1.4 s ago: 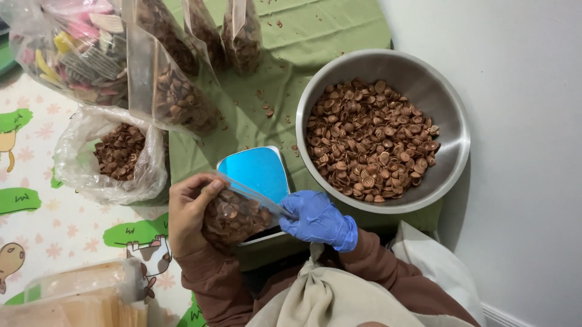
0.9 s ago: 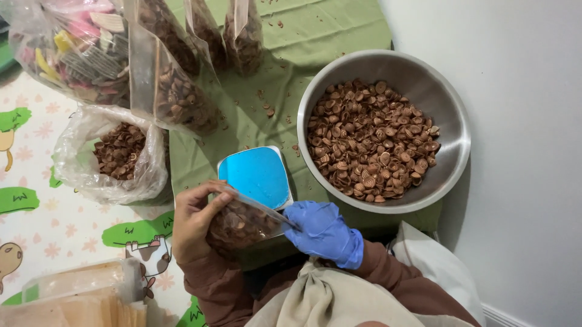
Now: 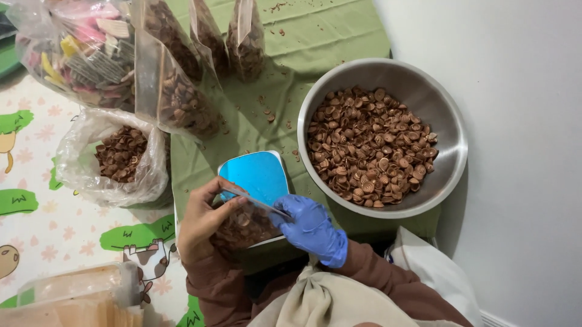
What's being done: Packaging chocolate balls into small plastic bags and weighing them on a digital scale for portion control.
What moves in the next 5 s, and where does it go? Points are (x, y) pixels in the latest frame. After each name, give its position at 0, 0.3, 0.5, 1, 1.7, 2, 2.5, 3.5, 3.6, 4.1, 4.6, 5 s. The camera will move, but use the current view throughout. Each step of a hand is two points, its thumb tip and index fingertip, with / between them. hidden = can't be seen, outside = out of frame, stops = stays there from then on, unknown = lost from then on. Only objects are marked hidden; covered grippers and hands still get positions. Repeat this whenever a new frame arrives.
left hand: (245, 197)/(243, 195) (242, 195)/(244, 190) (248, 197)/(249, 196) (249, 197)/(252, 196) (250, 204)/(258, 200) (263, 206)/(263, 202) (249, 204)/(258, 206) (252, 200)/(253, 203) (254, 201)/(254, 203) (260, 205)/(256, 206) (247, 199)/(249, 203) (240, 196)/(243, 199)
right hand: (272, 213)/(279, 218) (273, 210)/(273, 211) (269, 210)/(275, 214) (268, 206)/(271, 206) (270, 206)/(270, 212) (268, 202)/(268, 207) (268, 208)/(268, 206) (262, 207)/(266, 205) (263, 207)/(266, 205) (263, 209)/(267, 207) (272, 214)/(280, 216) (269, 208)/(272, 210)

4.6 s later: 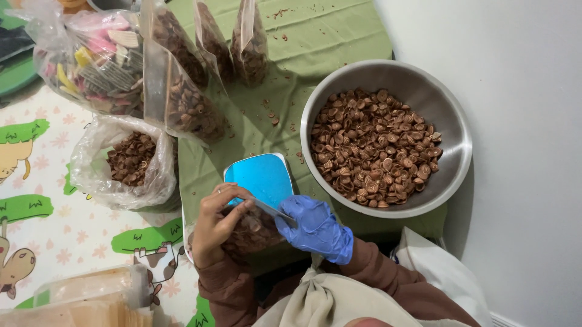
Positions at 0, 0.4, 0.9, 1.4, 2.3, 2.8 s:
clear zip bag of chocolate cereal: (249, 228) (248, 227) (248, 228) (243, 245) (227, 93) (233, 96)
left hand: (251, 201)/(253, 205) (244, 199)/(247, 201) (240, 199)/(244, 200) (239, 244)/(239, 226) (203, 94)/(202, 86) (215, 102)/(210, 92)
right hand: (276, 216)/(284, 217) (273, 210)/(276, 212) (273, 211)/(277, 214) (275, 228)/(265, 227) (295, 214)/(290, 205) (291, 208)/(287, 201)

